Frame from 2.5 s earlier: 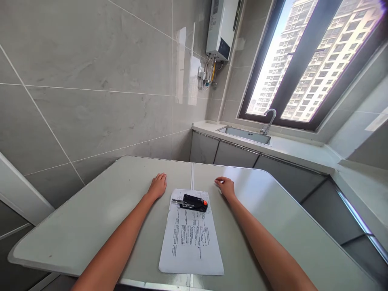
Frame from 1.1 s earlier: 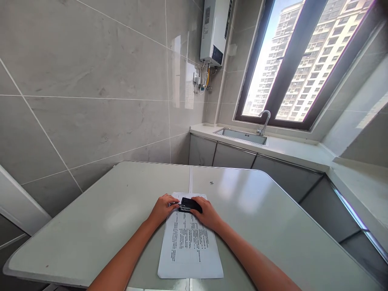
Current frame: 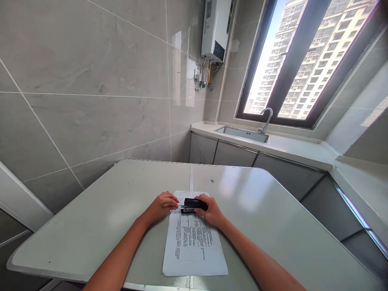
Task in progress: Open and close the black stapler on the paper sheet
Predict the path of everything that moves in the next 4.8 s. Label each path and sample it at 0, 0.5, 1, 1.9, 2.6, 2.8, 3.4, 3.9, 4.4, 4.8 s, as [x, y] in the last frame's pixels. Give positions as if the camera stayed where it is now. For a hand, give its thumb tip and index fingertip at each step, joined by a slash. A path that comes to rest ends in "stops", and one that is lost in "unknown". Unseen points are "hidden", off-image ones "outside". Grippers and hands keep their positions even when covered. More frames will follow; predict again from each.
black stapler with orange button: [194, 206] [208, 189] [223, 206] [209, 207] [207, 209] [206, 208] [199, 196] [198, 203] [216, 207] [216, 207]
printed white paper sheet: [194, 234] [194, 234] [194, 225] [192, 225] [192, 225] [192, 225] [190, 226] [208, 228] [227, 231] [227, 231]
left hand: [176, 206]/[178, 208] [184, 207]/[185, 204] [187, 217]/[191, 206] [197, 234]/[206, 220] [197, 235]/[206, 220] unknown
right hand: [194, 209]/[193, 201] [208, 195]/[209, 188] [222, 210]/[218, 203] [206, 210]/[199, 201] [207, 212]/[201, 211] [208, 212]/[201, 207] [206, 201]/[204, 197] [204, 209]/[203, 206] [234, 191]/[234, 195] [238, 194]/[241, 200]

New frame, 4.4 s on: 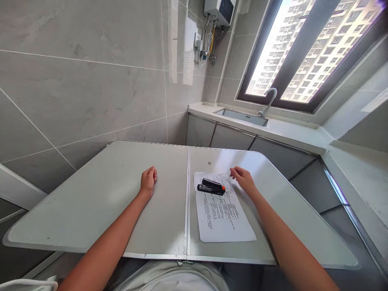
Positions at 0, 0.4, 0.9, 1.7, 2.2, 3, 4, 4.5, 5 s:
black stapler with orange button: [212, 187] [212, 187] [211, 188] [184, 198] [154, 188] stops
printed white paper sheet: [221, 208] [221, 208] [221, 208] [195, 224] [158, 214] stops
left hand: [155, 168]/[154, 176] [152, 167]/[152, 175] [153, 167]/[152, 175] [150, 166]/[150, 172] [142, 165]/[142, 168] [143, 166]/[143, 171] stops
right hand: [230, 173]/[229, 176] [233, 176]/[235, 181] [224, 184]/[219, 181] [187, 203]/[183, 194] [155, 195]/[156, 190] [191, 162]/[187, 160] [238, 174]/[238, 177] [248, 177]/[249, 180] [249, 177]/[250, 180]

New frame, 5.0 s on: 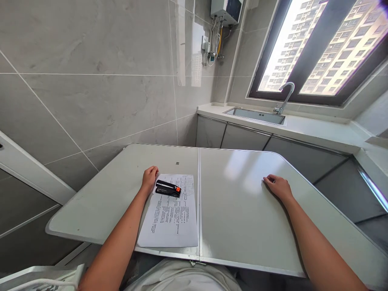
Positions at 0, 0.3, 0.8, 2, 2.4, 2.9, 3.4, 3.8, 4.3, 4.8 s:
black stapler with orange button: [168, 188] [168, 188] [168, 188] [168, 188] [168, 188] [189, 187] [191, 187] [195, 181] stops
printed white paper sheet: [170, 211] [170, 211] [170, 211] [172, 210] [172, 210] [197, 208] stops
left hand: [158, 168]/[158, 173] [157, 168]/[158, 173] [158, 168]/[158, 173] [165, 174]/[165, 175] [162, 170]/[162, 171] [168, 173]/[169, 176] [186, 192]/[188, 184] [185, 193]/[187, 185] [186, 188]/[186, 186] [185, 189]/[185, 187]
right hand: [264, 179]/[266, 183] [264, 178]/[266, 183] [264, 179]/[266, 183] [192, 187]/[191, 189] [192, 186]/[188, 183] [213, 186]/[209, 187] [202, 182]/[200, 180] [201, 183]/[197, 178] [206, 179]/[205, 184] [201, 180]/[199, 177]

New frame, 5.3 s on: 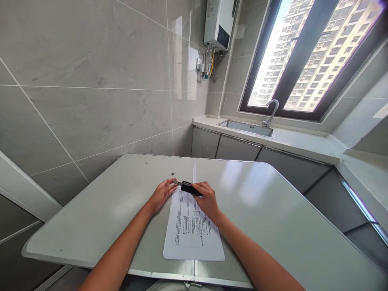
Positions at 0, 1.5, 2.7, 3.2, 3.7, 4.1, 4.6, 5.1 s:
black stapler with orange button: [191, 189] [199, 193] [199, 193] [199, 193] [196, 193] [194, 197] stops
left hand: [172, 181]/[178, 180] [180, 194]/[186, 189] [172, 179]/[176, 175] [171, 187]/[174, 185] [176, 189]/[176, 186] [181, 196]/[182, 194] [183, 198]/[184, 196] [181, 199]/[183, 199]
right hand: [195, 192]/[190, 188] [182, 203]/[179, 197] [217, 178]/[217, 179] [208, 183]/[207, 184] [198, 195]/[195, 188] [195, 199]/[192, 192] stops

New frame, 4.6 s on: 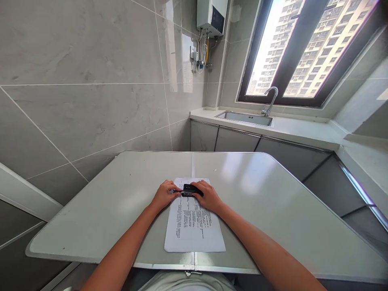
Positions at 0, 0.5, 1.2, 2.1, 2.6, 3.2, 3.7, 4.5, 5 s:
black stapler with orange button: [192, 191] [192, 191] [193, 191] [192, 191] [193, 190] [190, 199] [228, 181] [211, 193] [209, 195]
left hand: [181, 193]/[182, 190] [180, 193]/[182, 194] [180, 192]/[180, 191] [181, 192]/[181, 191] [177, 194]/[180, 194] [183, 197]/[180, 193] [190, 205]/[192, 193] [189, 206]/[201, 202] [189, 206]/[201, 203]
right hand: [194, 193]/[190, 185] [194, 193]/[190, 185] [194, 193]/[190, 185] [194, 193]/[190, 185] [195, 193]/[191, 185] [190, 200]/[187, 193] [227, 184]/[225, 176] [209, 196]/[199, 189] [210, 196]/[197, 192]

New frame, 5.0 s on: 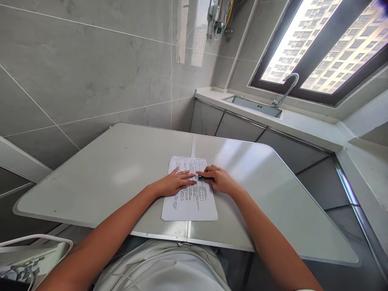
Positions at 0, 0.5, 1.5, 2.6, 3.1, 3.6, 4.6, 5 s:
black stapler with orange button: [206, 177] [213, 175] [213, 175] [215, 176] [210, 182] [180, 183] [163, 174] [163, 174]
printed white paper sheet: [189, 189] [189, 189] [217, 195] [217, 195] [216, 203] [181, 206] [164, 195] [164, 195]
left hand: [185, 185]/[198, 183] [185, 185]/[197, 183] [164, 159]/[170, 161] [155, 157]/[157, 156] [156, 158]/[157, 157] [150, 153]/[152, 152] [163, 164]/[164, 164] [163, 164]/[166, 164]
right hand: [208, 179]/[195, 173] [218, 179]/[212, 172] [214, 179]/[215, 177] [239, 165]/[241, 170] [214, 190]/[206, 176] [182, 192]/[178, 177] [211, 157]/[207, 157] [180, 148]/[175, 147]

